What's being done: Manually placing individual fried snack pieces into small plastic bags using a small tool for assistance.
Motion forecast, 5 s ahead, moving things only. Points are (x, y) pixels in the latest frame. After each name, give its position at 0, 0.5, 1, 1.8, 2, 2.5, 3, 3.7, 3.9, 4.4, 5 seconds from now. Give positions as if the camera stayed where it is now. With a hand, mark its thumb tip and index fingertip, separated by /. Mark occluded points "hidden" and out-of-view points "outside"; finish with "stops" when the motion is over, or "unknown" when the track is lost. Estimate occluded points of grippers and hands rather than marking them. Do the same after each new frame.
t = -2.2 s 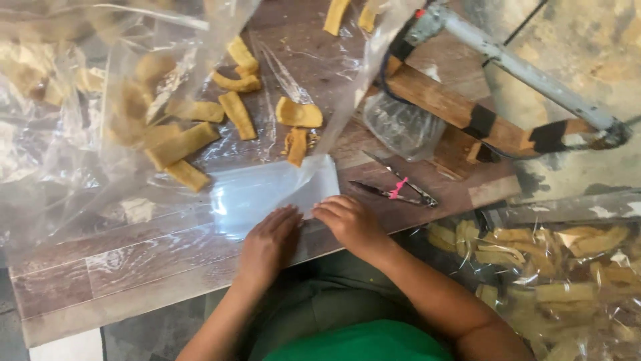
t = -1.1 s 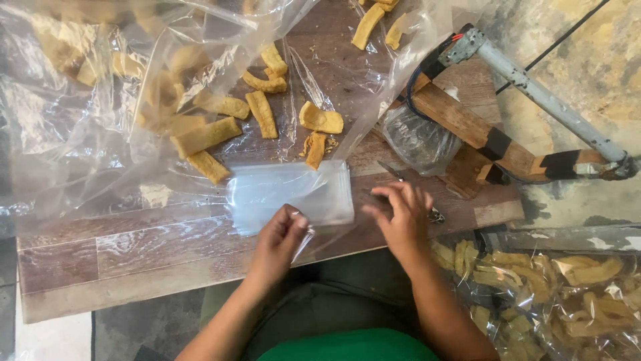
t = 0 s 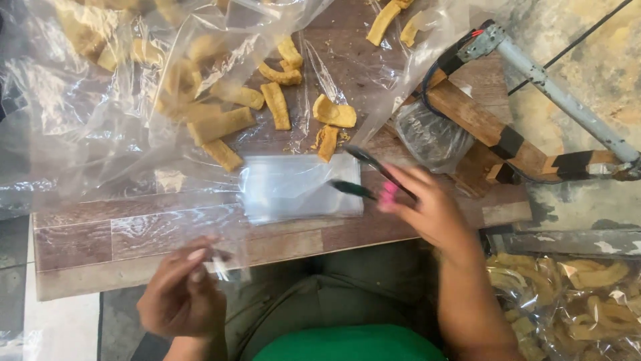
small metal tongs with pink band: (389, 193) (296, 142) (376, 197) (309, 131) (340, 151) (367, 199) (359, 190) (394, 200) (382, 172) (372, 157) (375, 154)
small clear plastic bag: (210, 239) (193, 222) (245, 162) (238, 158) (238, 156) (277, 166) (297, 154) (289, 178) (239, 155) (283, 197) (279, 206)
wide yellow fried snack strip: (221, 124) (231, 132) (305, 184) (255, 162) (254, 162) (266, 161) (287, 150) (287, 168) (235, 154) (270, 165) (271, 175)
yellow fried snack strip: (275, 105) (275, 105) (275, 105) (275, 105) (286, 117) (310, 186) (315, 156) (297, 185) (242, 160) (291, 190) (284, 207)
left hand: (197, 269)/(199, 258) (195, 230)/(199, 221) (258, 174)/(261, 159) (243, 164)/(249, 146) (245, 161)/(251, 142) (293, 192)/(304, 174) (322, 214)/(337, 197) (267, 169)/(276, 161) (244, 161)/(224, 151) (252, 154)/(270, 161) (260, 177)/(280, 162)
right hand: (382, 209)/(383, 165) (300, 148)/(286, 129) (378, 211)/(368, 186) (308, 141)/(309, 125) (343, 165)/(339, 141) (372, 214)/(360, 190) (362, 205)/(357, 182) (392, 219)/(381, 174) (381, 190)/(376, 149) (372, 170)/(371, 151) (379, 167)/(373, 149)

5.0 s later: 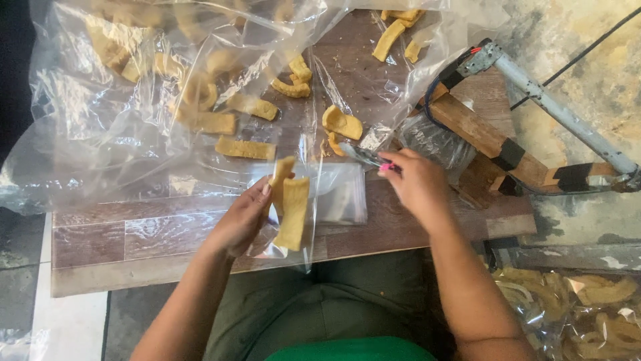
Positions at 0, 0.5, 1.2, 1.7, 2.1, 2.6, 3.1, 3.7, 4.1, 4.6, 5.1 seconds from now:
small metal tongs with pink band: (382, 164) (394, 183) (415, 211) (428, 206) stops
small clear plastic bag: (288, 213) (295, 210) (315, 202) (381, 222) (399, 215) (428, 221) (441, 196) (493, 153) (495, 162) (484, 174) (416, 194)
wide yellow fried snack strip: (281, 183) (292, 207) (309, 203) (379, 232) (396, 218) (428, 226) (430, 203) (477, 159) (473, 161) (465, 179) (406, 194)
yellow fried snack strip: (292, 214) (286, 227) (318, 217) (394, 243) (420, 220) (465, 223) (479, 196) (520, 168) (525, 172) (527, 180) (441, 205)
orange-brown fried snack piece: (335, 143) (331, 189) (318, 175) (404, 209) (424, 203) (443, 196) (464, 188) (523, 142) (529, 130) (537, 147) (432, 180)
left hand: (271, 184)/(290, 171) (292, 217)/(294, 187) (308, 201)/(306, 179) (380, 221)/(385, 197) (399, 227)/(397, 199) (417, 230)/(430, 217) (429, 180)/(440, 176) (507, 111)/(503, 112) (512, 96)/(506, 100) (485, 134)/(475, 131) (382, 158)/(381, 159)
right hand: (385, 177)/(380, 160) (400, 193)/(385, 174) (412, 227)/(419, 192) (395, 208)/(398, 201) (422, 205)/(420, 198) (444, 225)/(443, 208) (491, 198)/(477, 181) (562, 152)/(549, 148) (570, 140)/(557, 141) (546, 165)/(577, 161) (474, 187)/(467, 189)

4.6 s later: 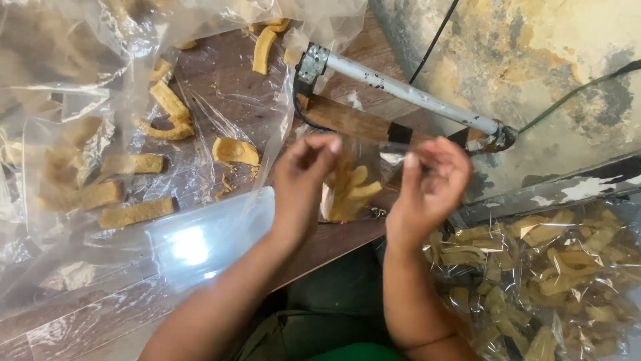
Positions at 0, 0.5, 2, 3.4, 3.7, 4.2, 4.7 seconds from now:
small clear plastic bag: (359, 180) (305, 218) hidden hidden hidden hidden hidden
small clear plastic bag: hidden hidden hidden (251, 238) (225, 261) (280, 285) (233, 275)
wide yellow fried snack strip: (343, 191) (294, 221) hidden hidden hidden hidden hidden
yellow fried snack strip: (358, 200) (308, 230) hidden hidden hidden hidden hidden
orange-brown fried snack piece: (342, 170) (281, 210) hidden hidden hidden hidden hidden
left hand: (341, 143)/(338, 139) (259, 192)/(258, 193) (347, 268)/(351, 244) (198, 258)/(204, 259) (224, 248)/(231, 257) (295, 294)/(277, 290) (237, 291)/(247, 285)
right hand: (414, 154)/(439, 143) (357, 194)/(357, 194) (536, 241)/(573, 232) (319, 208)/(316, 209) (305, 215)/(312, 205) (271, 308)/(288, 293) (326, 240)/(334, 194)

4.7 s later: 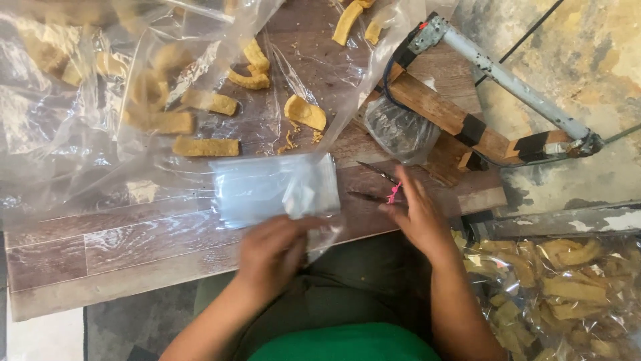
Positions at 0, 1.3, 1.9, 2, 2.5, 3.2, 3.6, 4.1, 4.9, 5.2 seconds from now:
small metal tongs with pink band: (394, 193) (332, 179) (327, 151) (317, 113) (337, 166) (338, 201) (324, 201) (298, 96) (327, 141) (374, 121)
small clear plastic bag: (309, 216) (207, 180) (219, 171) (222, 170) (228, 169) (255, 172) (250, 166) (167, 119) (281, 160) (241, 100)
long yellow fried snack strip: (205, 147) (244, 152) (224, 174) (229, 173) (239, 173) (245, 166) (227, 144) (155, 96) (286, 148) (243, 84)
curved yellow fried snack strip: (248, 81) (248, 81) (248, 81) (248, 81) (258, 135) (275, 179) (273, 176) (192, 107) hidden hidden
yellow fried snack strip: (255, 55) (255, 55) (255, 55) (255, 55) (255, 55) (255, 55) (255, 55) (255, 55) (262, 105) (308, 57)
left hand: (308, 232)/(323, 227) (203, 182)/(204, 169) (198, 171)/(209, 155) (202, 169)/(211, 154) (220, 170)/(230, 155) (299, 226)/(305, 204) (261, 168)/(274, 154) (172, 102)/(148, 71) (263, 166)/(244, 131) (239, 143)/(224, 118)
right hand: (384, 209)/(400, 167) (327, 192)/(319, 181) (321, 165)/(319, 139) (308, 127)/(311, 95) (335, 180)/(324, 160) (337, 213)/(332, 195) (327, 212)/(319, 193) (296, 112)/(306, 89) (334, 151)/(329, 136) (378, 128)/(372, 116)

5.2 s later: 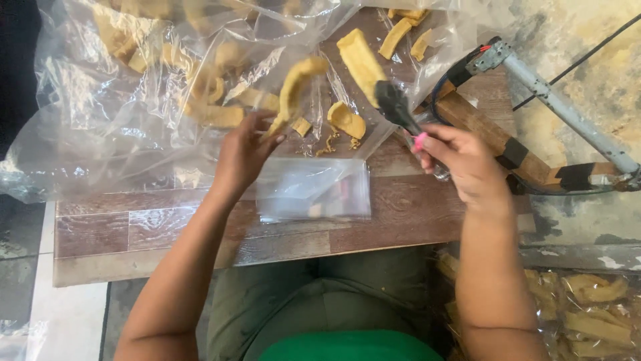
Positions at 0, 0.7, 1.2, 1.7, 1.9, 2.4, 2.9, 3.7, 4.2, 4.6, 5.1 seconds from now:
small metal tongs with pink band: (417, 133) (450, 184) (424, 211) (442, 195) (423, 205) (431, 195) stops
small clear plastic bag: (292, 100) (313, 165) (341, 204) (324, 202) (336, 203) (359, 239) (353, 232) (373, 223) (384, 200) (385, 197) (394, 197)
long yellow fried snack strip: (293, 85) (318, 157) (333, 208) (315, 220) (332, 227) (357, 265) (346, 258) (367, 244) (371, 225) (361, 220) (379, 215)
curved yellow fried snack strip: hidden hidden (345, 211) (337, 201) (353, 188) (387, 224) (375, 221) (389, 216) (394, 194) (390, 187) (400, 186)
yellow fried snack strip: (363, 66) (379, 152) (355, 199) (339, 174) (343, 166) (376, 197) (380, 199) (385, 206) (397, 187) (393, 184) (406, 183)
left hand: (285, 140)/(274, 115) (275, 180)/(278, 153) (306, 211)/(325, 184) (332, 206)/(336, 170) (338, 202)/(342, 169) (369, 220)/(375, 209) (372, 228)/(372, 187) (393, 223)/(392, 182) (398, 216)/(405, 175) (400, 217)/(406, 167) (407, 217)/(412, 173)
right hand: (423, 141)/(417, 128) (462, 191)/(448, 175) (434, 208)/(415, 206) (453, 210)/(449, 190) (416, 215)/(434, 191) (373, 197)/(375, 174) (396, 189)/(392, 177) (389, 193)/(390, 184) (423, 194)/(420, 200) (418, 201)/(412, 185) (442, 192)/(446, 191)

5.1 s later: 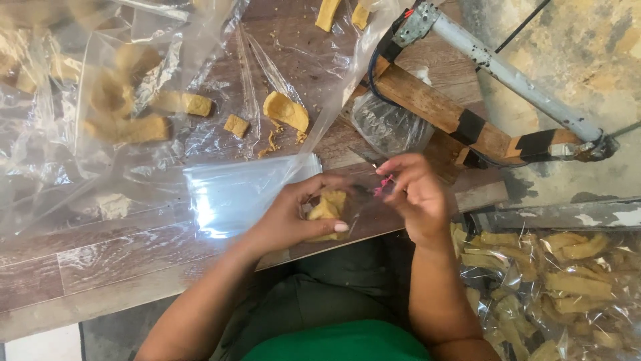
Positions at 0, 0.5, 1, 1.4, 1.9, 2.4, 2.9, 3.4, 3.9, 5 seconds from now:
small clear plastic bag: (335, 208) (348, 198) (384, 189) (402, 171) (438, 134) (445, 131) (395, 171) (342, 198) (350, 210) hidden
long yellow fried snack strip: (320, 231) (345, 217) (377, 212) (396, 187) (424, 165) (430, 162) (393, 181) (348, 220) (358, 232) hidden
curved yellow fried snack strip: (319, 213) (339, 205) (377, 194) (394, 173) (428, 135) (435, 129) (380, 167) (327, 203) (335, 216) hidden
yellow fried snack strip: (332, 204) (349, 193) (392, 183) (407, 165) (451, 126) (458, 122) (396, 166) (339, 190) (349, 205) hidden
left hand: (349, 231)/(352, 178) (345, 186)/(355, 174) (388, 159)/(398, 155) (396, 154)/(410, 143) (448, 67)/(447, 71) (455, 63)/(455, 64) (377, 160)/(374, 154) (354, 222)/(333, 163) (362, 227)/(341, 181) (292, 230)/(296, 207)
right hand: (387, 196)/(395, 192) (386, 187)/(377, 181) (441, 166)/(449, 169) (443, 167)/(446, 160) (517, 116)/(507, 118) (521, 113)/(514, 117) (442, 155)/(423, 161) (352, 243)/(376, 191) (357, 246)/(379, 209) (308, 232)/(302, 207)

